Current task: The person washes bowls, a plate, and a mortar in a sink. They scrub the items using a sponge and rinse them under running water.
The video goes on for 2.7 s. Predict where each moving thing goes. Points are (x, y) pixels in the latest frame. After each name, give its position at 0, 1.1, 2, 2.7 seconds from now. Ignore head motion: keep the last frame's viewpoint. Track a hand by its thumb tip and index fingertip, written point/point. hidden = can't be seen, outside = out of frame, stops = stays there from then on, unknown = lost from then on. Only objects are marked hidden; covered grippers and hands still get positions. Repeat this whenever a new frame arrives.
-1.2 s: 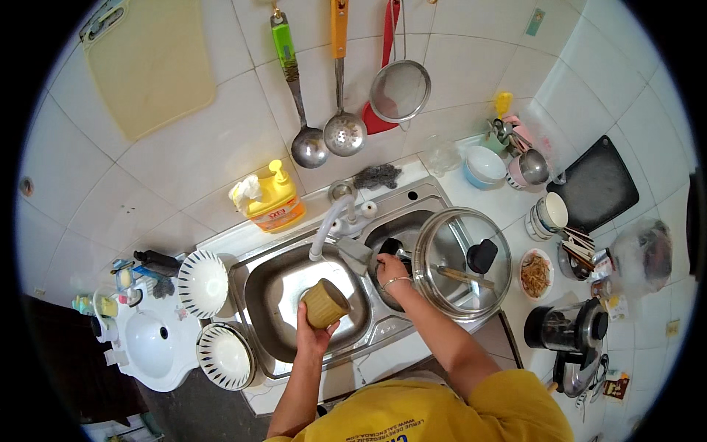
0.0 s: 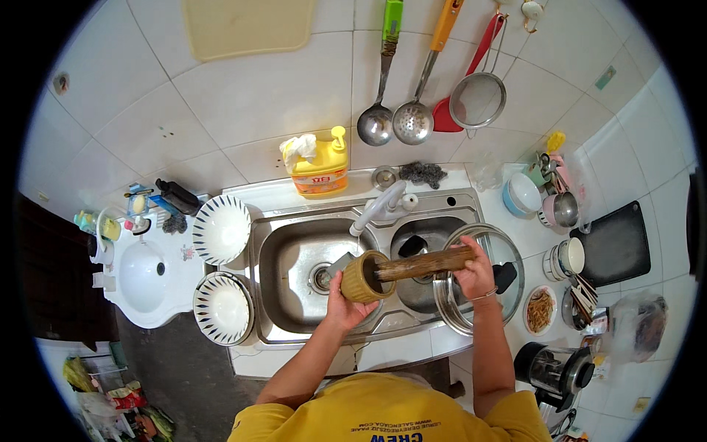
wooden mortar: (366, 277) (438, 238) (512, 157) (504, 170)
wooden pestle: (425, 264) (470, 236) (529, 157) (520, 167)
stacked white and blue bowls: (521, 196) (521, 196) (514, 196) (509, 209)
left hand: (337, 271)/(365, 268) (419, 230)/(435, 235) (509, 194)/(493, 175) (501, 208)/(495, 188)
right hand: (468, 264)/(464, 237) (451, 252)/(444, 254) (523, 165)/(521, 165) (514, 176)/(513, 180)

